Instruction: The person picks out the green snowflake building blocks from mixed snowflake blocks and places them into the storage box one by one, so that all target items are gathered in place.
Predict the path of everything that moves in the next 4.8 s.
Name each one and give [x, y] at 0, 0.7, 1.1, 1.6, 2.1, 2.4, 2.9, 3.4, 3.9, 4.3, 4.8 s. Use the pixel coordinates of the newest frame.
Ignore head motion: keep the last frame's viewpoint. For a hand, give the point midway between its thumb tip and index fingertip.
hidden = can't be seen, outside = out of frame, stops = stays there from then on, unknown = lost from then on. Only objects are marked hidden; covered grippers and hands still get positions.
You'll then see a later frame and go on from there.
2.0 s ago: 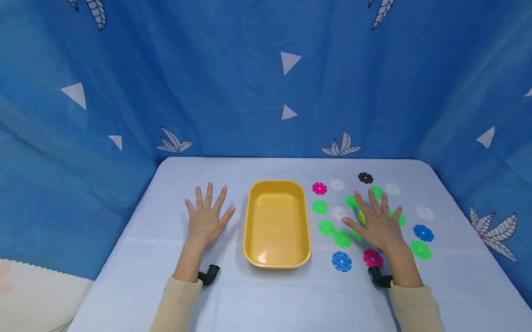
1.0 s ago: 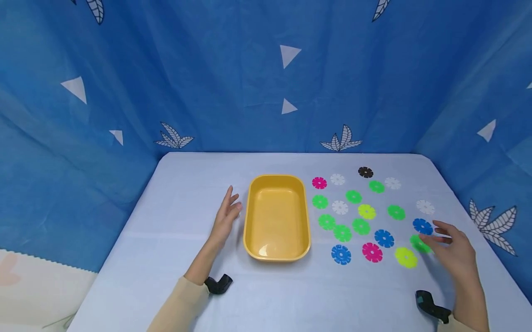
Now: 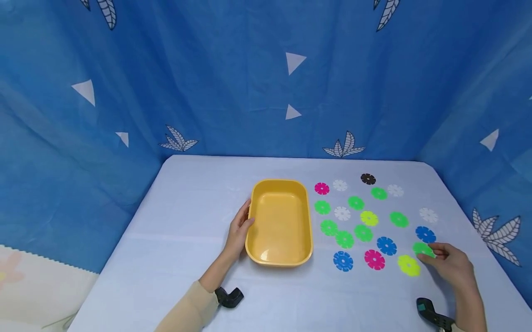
green snowflake block: [424, 250] [424, 252] [407, 229] [351, 199] [299, 194] [284, 197] [272, 200] [269, 202] stops
right hand: [431, 254] [438, 255] [421, 232] [359, 201] [306, 196] [289, 197] [277, 200] [273, 201] [272, 202] [272, 201] [309, 205]

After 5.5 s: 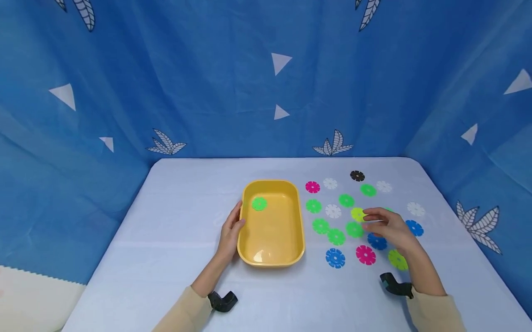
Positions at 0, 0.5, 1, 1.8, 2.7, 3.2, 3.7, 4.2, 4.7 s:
green snowflake block: [354, 229] [354, 229] [354, 229] [353, 228] [351, 214] [324, 196] [280, 202] [262, 212] [259, 218]
right hand: [364, 219] [362, 229] [359, 232] [361, 229] [359, 210] [332, 195] [288, 202] [269, 211] [264, 217]

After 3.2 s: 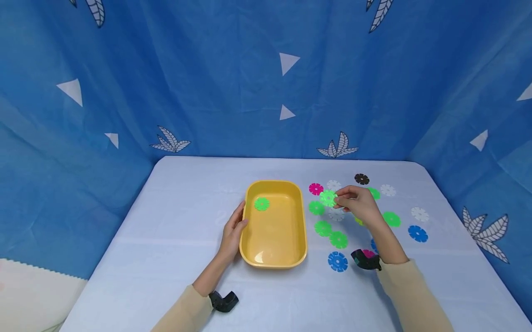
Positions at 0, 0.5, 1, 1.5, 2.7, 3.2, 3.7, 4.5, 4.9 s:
green snowflake block: [328, 198] [284, 203] [265, 213] [262, 218] stops
right hand: [336, 197] [291, 203] [272, 212] [267, 217] [268, 211] [320, 204] [345, 231] [343, 239] [343, 239]

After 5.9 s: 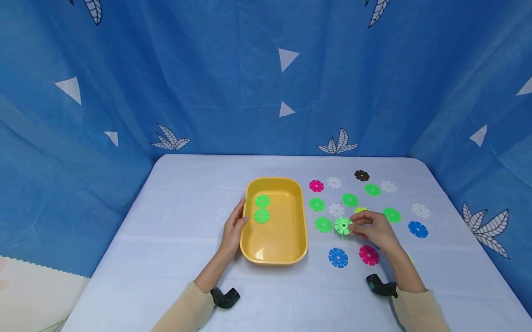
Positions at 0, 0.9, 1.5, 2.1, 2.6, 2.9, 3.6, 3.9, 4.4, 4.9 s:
green snowflake block: [343, 225] [293, 210] [264, 223] [263, 231] stops
right hand: [351, 224] [301, 210] [270, 224] [267, 231] [267, 232] [267, 230] [295, 208] [324, 212] [329, 220] [327, 225]

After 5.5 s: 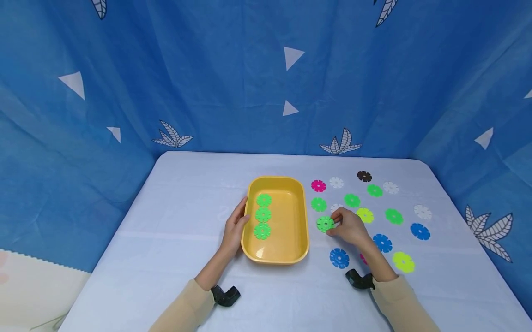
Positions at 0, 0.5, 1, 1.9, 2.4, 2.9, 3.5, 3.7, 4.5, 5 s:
green snowflake block: [325, 224] [328, 222] [319, 208] [265, 244] [263, 250] stops
right hand: [330, 227] [336, 222] [326, 210] [272, 245] [268, 249] [267, 249] [267, 249] [268, 242] [324, 199] [320, 205]

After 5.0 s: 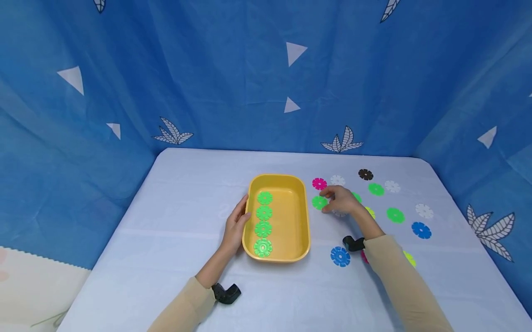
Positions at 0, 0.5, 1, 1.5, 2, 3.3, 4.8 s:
green snowflake block: [319, 202] [320, 201] [322, 195] [301, 194] [284, 233] [283, 248] [281, 247]
right hand: [321, 204] [324, 202] [326, 191] [305, 192] [284, 230] [283, 241] [356, 196]

